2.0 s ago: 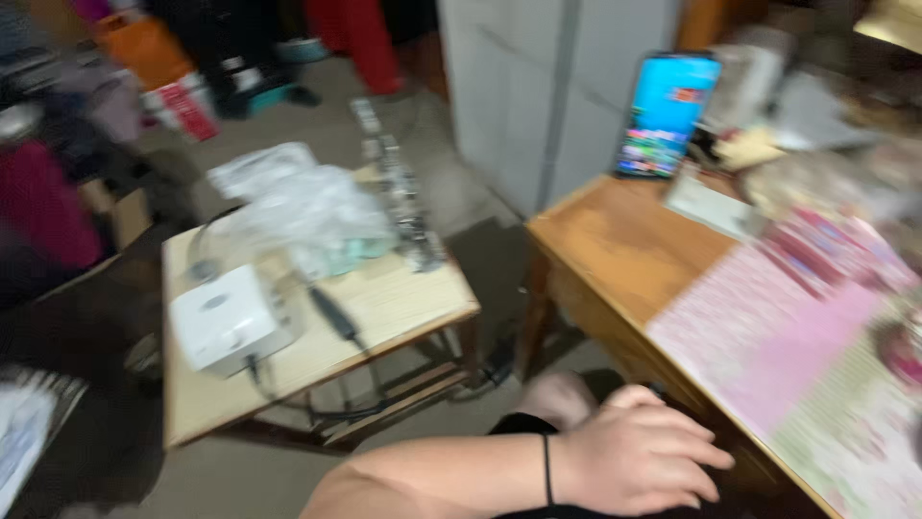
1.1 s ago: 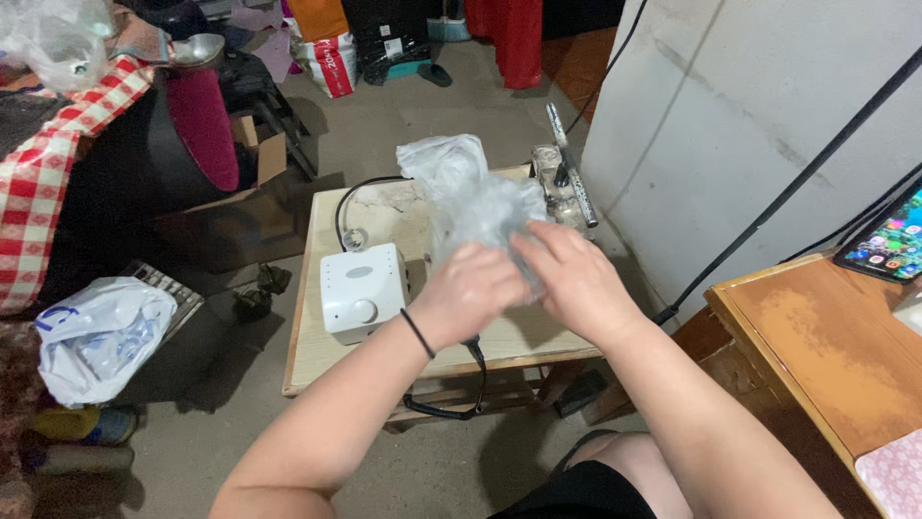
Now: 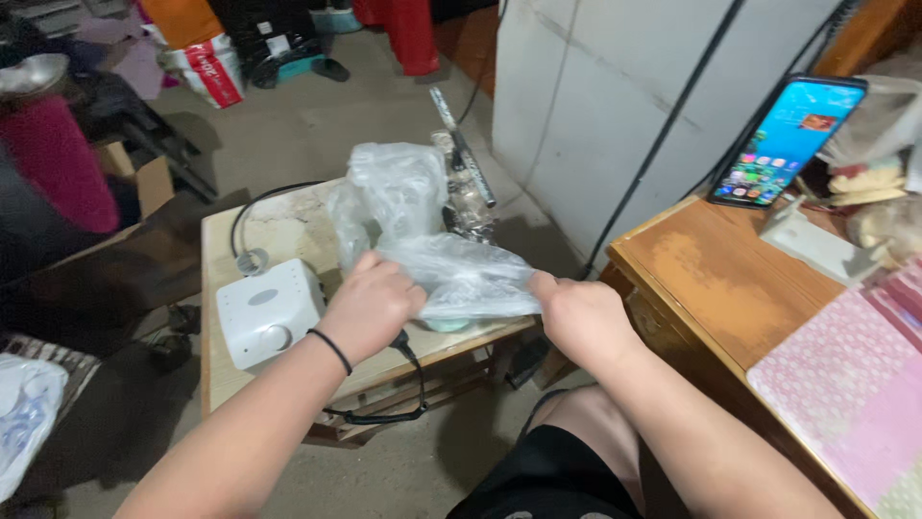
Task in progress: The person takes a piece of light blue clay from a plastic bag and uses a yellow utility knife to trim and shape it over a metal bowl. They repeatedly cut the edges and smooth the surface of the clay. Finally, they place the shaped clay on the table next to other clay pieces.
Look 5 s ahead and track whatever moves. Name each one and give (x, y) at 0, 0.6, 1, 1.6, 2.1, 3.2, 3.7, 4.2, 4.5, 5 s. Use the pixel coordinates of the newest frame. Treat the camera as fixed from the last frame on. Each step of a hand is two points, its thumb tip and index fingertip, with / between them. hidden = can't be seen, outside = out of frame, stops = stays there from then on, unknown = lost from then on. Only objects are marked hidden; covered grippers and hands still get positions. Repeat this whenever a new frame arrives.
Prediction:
clear plastic bag: (461, 281) (901, 331) outside (814, 365) (815, 365) (790, 346) stops
light blue clay piece: hidden hidden (837, 371) (827, 358) (864, 378) (807, 359) (853, 359) outside outside outside
left hand: (424, 303)/(408, 302) (793, 249)/(808, 284) (852, 376)/(830, 375) (808, 356)/(777, 362) (884, 438)/(839, 372) (783, 373)/(864, 307) (849, 413)/(845, 302) outside outside outside
right hand: (556, 298)/(548, 299) outside outside (895, 364)/(885, 342) (910, 384)/outside (854, 354)/(860, 325) outside outside outside outside

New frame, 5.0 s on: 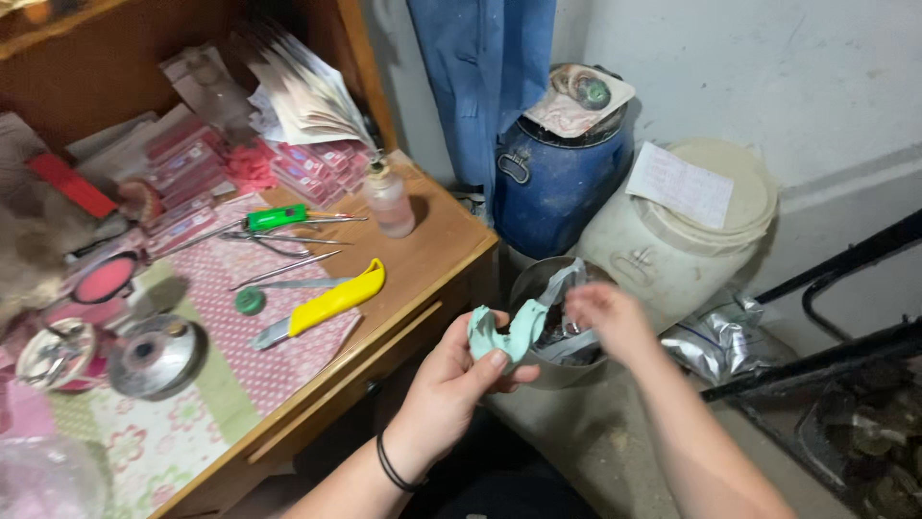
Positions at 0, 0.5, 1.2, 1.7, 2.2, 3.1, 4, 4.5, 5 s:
light blue clay piece: (506, 336) (526, 323) (540, 355) (577, 364) (576, 360) (569, 350) (559, 361) (558, 363) (558, 383)
metal bowl lined with plastic: (565, 320) (569, 312) (556, 365) (553, 374) stops
left hand: (503, 354)/(507, 326) (523, 338)/(526, 317) (538, 372)/(538, 349) (571, 380)/(575, 349) (585, 378)/(582, 354) (575, 365)/(574, 347) (557, 368)/(558, 353) (547, 363)/(552, 348) (545, 370)/(552, 372)
right hand: (575, 301)/(569, 295) (540, 364)/(540, 364) (537, 399)/(536, 387) (639, 339)/(620, 319) (607, 339)/(611, 340) (598, 324)/(598, 327) (589, 335)/(617, 360) (603, 321)/(578, 316) (534, 341)/(540, 337)

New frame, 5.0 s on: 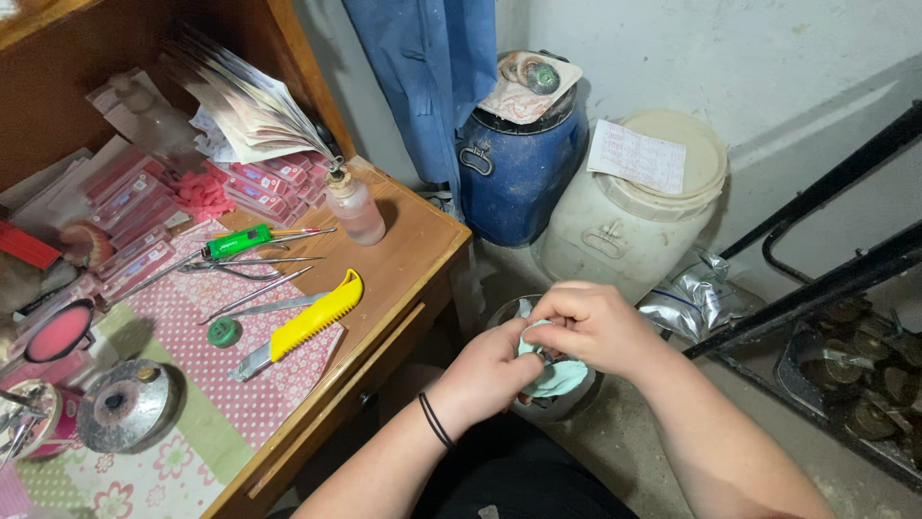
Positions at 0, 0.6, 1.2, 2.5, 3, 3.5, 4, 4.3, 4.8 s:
light blue clay piece: (550, 368) (548, 350) (430, 343) (530, 319) (554, 330) (542, 323) (535, 323) (532, 326) (523, 323)
yellow utility knife: (305, 323) (305, 323) (305, 323) (603, 304) (596, 307) (572, 317) (558, 316) (555, 321) (555, 339)
left hand: (536, 357)/(544, 358) (533, 347)/(541, 331) (449, 371)/(428, 314) (538, 332)/(535, 273) (561, 326)/(569, 292) (550, 314)/(549, 294) (544, 313)/(540, 300) (539, 317)/(534, 304) (528, 318)/(522, 301)
right hand: (522, 330)/(527, 326) (560, 292)/(556, 311) (473, 290)/(454, 268) (604, 286)/(576, 290) (568, 378)/(583, 305) (547, 362)/(568, 314) (537, 359)/(568, 325) (534, 361)/(560, 330) (529, 343)/(557, 353)

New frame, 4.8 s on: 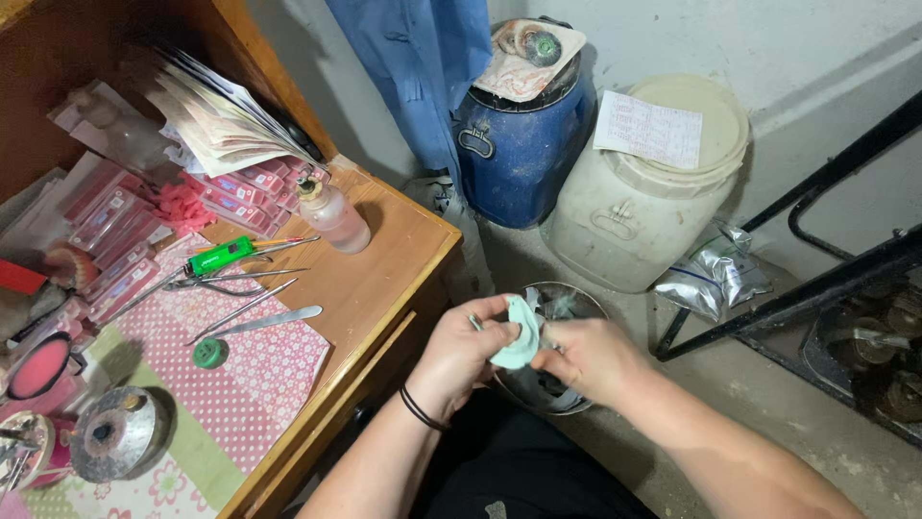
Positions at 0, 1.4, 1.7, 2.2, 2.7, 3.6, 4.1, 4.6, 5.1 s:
light blue clay piece: (517, 332) (522, 337) (521, 337) (514, 320) (515, 316) (518, 318) (499, 309) (522, 329) (515, 320)
yellow utility knife: (553, 345) (552, 327) (544, 313) (546, 323) hidden hidden hidden hidden hidden
left hand: (520, 329)/(516, 307) (524, 332)/(524, 298) (521, 331)/(520, 300) (511, 315)/(506, 284) (514, 313)/(502, 277) (527, 324)/(510, 286) (510, 311)/(485, 282) (533, 324)/(517, 290) (526, 312)/(512, 289)
right hand: (522, 356)/(555, 361) (539, 397)/(546, 321) (531, 386)/(535, 311) (525, 348)/(544, 334) (516, 348)/(532, 313) (538, 348)/(536, 322) (531, 324)/(517, 340) (567, 370)/(543, 332) (534, 356)/(537, 310)

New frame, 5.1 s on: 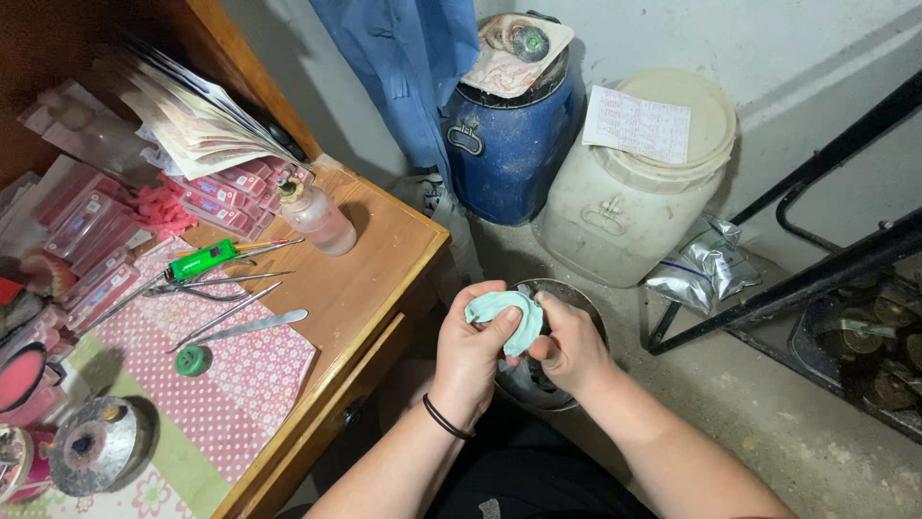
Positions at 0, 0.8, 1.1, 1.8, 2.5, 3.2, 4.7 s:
light blue clay piece: (507, 317) (510, 319) (509, 316) (496, 307) (497, 301) (512, 305) (531, 310)
yellow utility knife: hidden hidden hidden (543, 331) hidden hidden (582, 297)
left hand: (519, 309)/(504, 287) (518, 319)/(508, 280) (520, 316)/(511, 280) (505, 308)/(490, 274) (514, 315)/(482, 271) (502, 314)/(498, 286) (551, 344)/(531, 268)
right hand: (527, 354)/(529, 307) (524, 386)/(539, 316) (522, 372)/(531, 335) (505, 349)/(544, 331) (515, 318)/(548, 333) (529, 314)/(566, 327) (576, 304)/(569, 297)

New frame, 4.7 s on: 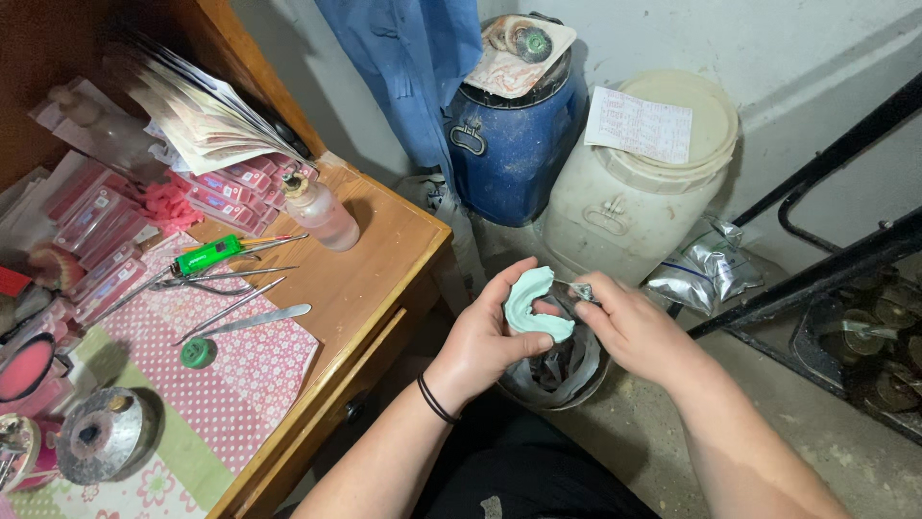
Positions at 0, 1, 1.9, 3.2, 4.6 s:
light blue clay piece: (533, 307) (530, 312) (542, 311) (551, 318) (534, 299)
yellow utility knife: (583, 294) (559, 311) (580, 335) (584, 333) (561, 322)
left hand: (552, 340)/(533, 265) (550, 343)/(542, 278) (548, 339)/(552, 263) (559, 350)/(566, 269) (542, 328)/(539, 255)
right hand: (577, 301)/(571, 294) (537, 370)/(557, 319) (554, 352)/(561, 335) (563, 380)/(555, 319) (550, 332)/(583, 354)

